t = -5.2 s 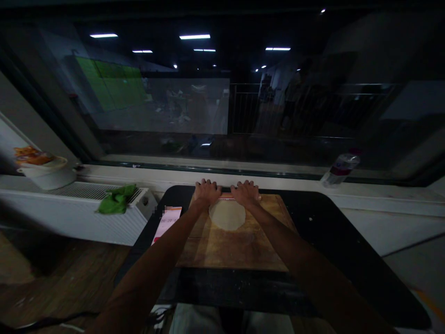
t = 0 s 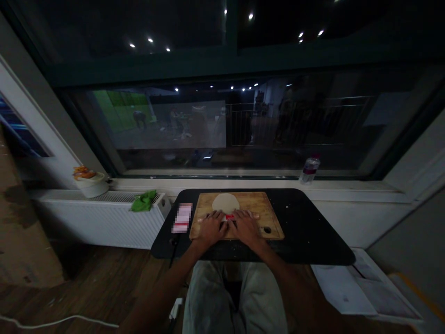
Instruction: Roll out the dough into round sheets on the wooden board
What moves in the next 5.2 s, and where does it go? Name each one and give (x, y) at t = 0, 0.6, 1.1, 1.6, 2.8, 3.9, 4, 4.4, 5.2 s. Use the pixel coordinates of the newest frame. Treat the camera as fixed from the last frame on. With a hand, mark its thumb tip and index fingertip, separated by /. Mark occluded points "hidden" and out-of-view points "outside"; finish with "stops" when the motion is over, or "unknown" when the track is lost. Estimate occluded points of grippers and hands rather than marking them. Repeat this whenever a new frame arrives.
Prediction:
wooden rolling pin with red and white label: (229, 218) (240, 214) (256, 203) (262, 200) (253, 205) (232, 213) (231, 215) (231, 214) (229, 211)
round dough sheet: (226, 204) (226, 204) (226, 204) (231, 204) (229, 213) stops
left hand: (225, 221)/(225, 216) (206, 205)/(207, 202) (242, 209)/(222, 198) (242, 212)/(232, 200) (226, 210)/(226, 206) (217, 209)/(216, 206) (215, 208)/(215, 205) (216, 206)/(215, 201) (218, 199)/(217, 197)
right hand: (230, 219)/(230, 213) (250, 217)/(247, 212) (262, 208)/(262, 203) (266, 208)/(265, 202) (259, 210)/(256, 204) (243, 203)/(242, 204) (243, 204)/(242, 205) (243, 204)/(242, 203) (241, 200)/(242, 194)

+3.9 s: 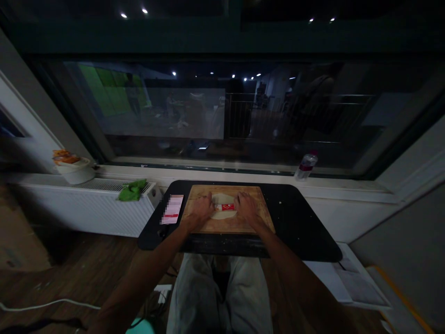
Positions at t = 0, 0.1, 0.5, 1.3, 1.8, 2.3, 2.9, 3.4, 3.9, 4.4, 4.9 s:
wooden rolling pin with red and white label: (225, 207) (225, 208) (224, 207) (223, 204) (221, 203) (223, 209) (223, 216) (222, 214) (224, 205) stops
left hand: (210, 202)/(209, 199) (208, 201)/(208, 197) (209, 199)/(209, 193) (211, 192)/(211, 190) (210, 189)/(209, 187) (209, 200)/(209, 196) (208, 210)/(207, 202) (209, 207)/(209, 199) (210, 193)/(210, 188) (211, 189)/(211, 188) (210, 198)/(211, 195)
right hand: (237, 197)/(236, 198) (236, 198)/(236, 199) (236, 198)/(236, 197) (235, 194)/(236, 188) (234, 192)/(235, 186) (236, 201)/(236, 192) (238, 207)/(239, 202) (235, 204)/(236, 194) (234, 188)/(236, 189) (229, 188)/(233, 185) (232, 196)/(235, 187)

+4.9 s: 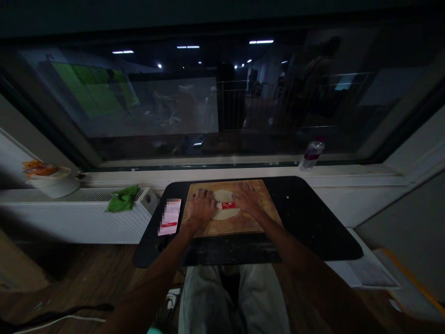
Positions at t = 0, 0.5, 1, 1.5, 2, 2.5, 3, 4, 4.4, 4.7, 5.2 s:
wooden rolling pin with red and white label: (225, 205) (226, 208) (224, 201) (222, 194) (223, 196) (225, 203) (225, 204) (222, 194) (223, 202) (224, 207) (227, 213)
left hand: (211, 198)/(212, 194) (213, 203)/(212, 196) (212, 193)/(210, 186) (211, 186)/(210, 183) (212, 190)/(213, 185) (214, 202)/(217, 195) (214, 205)/(217, 196) (215, 186)/(215, 185) (217, 190)/(216, 187) (216, 196)/(215, 191) (215, 207)/(216, 201)
right hand: (234, 194)/(236, 184) (238, 197)/(238, 187) (234, 187)/(236, 180) (229, 182)/(232, 177) (230, 187)/(232, 181) (236, 195)/(236, 192) (237, 200)/(237, 191) (227, 184)/(229, 178) (228, 190)/(231, 183) (230, 196)/(233, 187) (236, 205)/(237, 197)

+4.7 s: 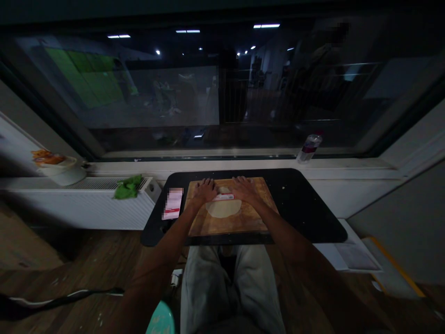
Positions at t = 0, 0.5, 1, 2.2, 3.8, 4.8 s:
wooden rolling pin with red and white label: (223, 197) (226, 202) (227, 208) (226, 203) (226, 211) (222, 202)
left hand: (216, 186)/(215, 181) (215, 196)/(216, 191) (215, 202)/(215, 195) (209, 197)/(211, 191) (211, 200)/(213, 192) (205, 195)/(206, 196)
right hand: (229, 186)/(232, 178) (234, 194)/(236, 187) (238, 202)/(238, 194) (238, 197)/(238, 192) (238, 214)/(237, 202) (234, 203)/(229, 198)

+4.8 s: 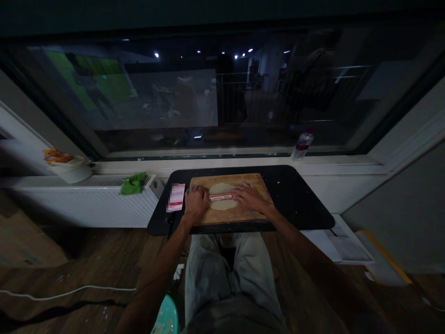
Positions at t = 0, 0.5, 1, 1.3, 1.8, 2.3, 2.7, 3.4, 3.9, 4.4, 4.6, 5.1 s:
left hand: (206, 190)/(207, 191) (204, 192)/(205, 187) (207, 200)/(207, 191) (207, 201)/(207, 193) (204, 203)/(207, 195) (205, 203)/(208, 197) (207, 198)/(207, 191) (207, 183)/(207, 179) (207, 176)/(207, 176) (208, 182)/(206, 181) (208, 185)/(207, 184) (209, 194)/(210, 188)
right hand: (232, 197)/(228, 193) (236, 185)/(232, 179) (238, 190)/(235, 185) (239, 193)/(237, 188) (241, 198)/(238, 189) (241, 202)/(239, 191) (240, 197)/(239, 190) (236, 181)/(237, 177) (233, 173)/(235, 175) (236, 180)/(236, 177) (238, 185)/(236, 178) (240, 191)/(239, 186)

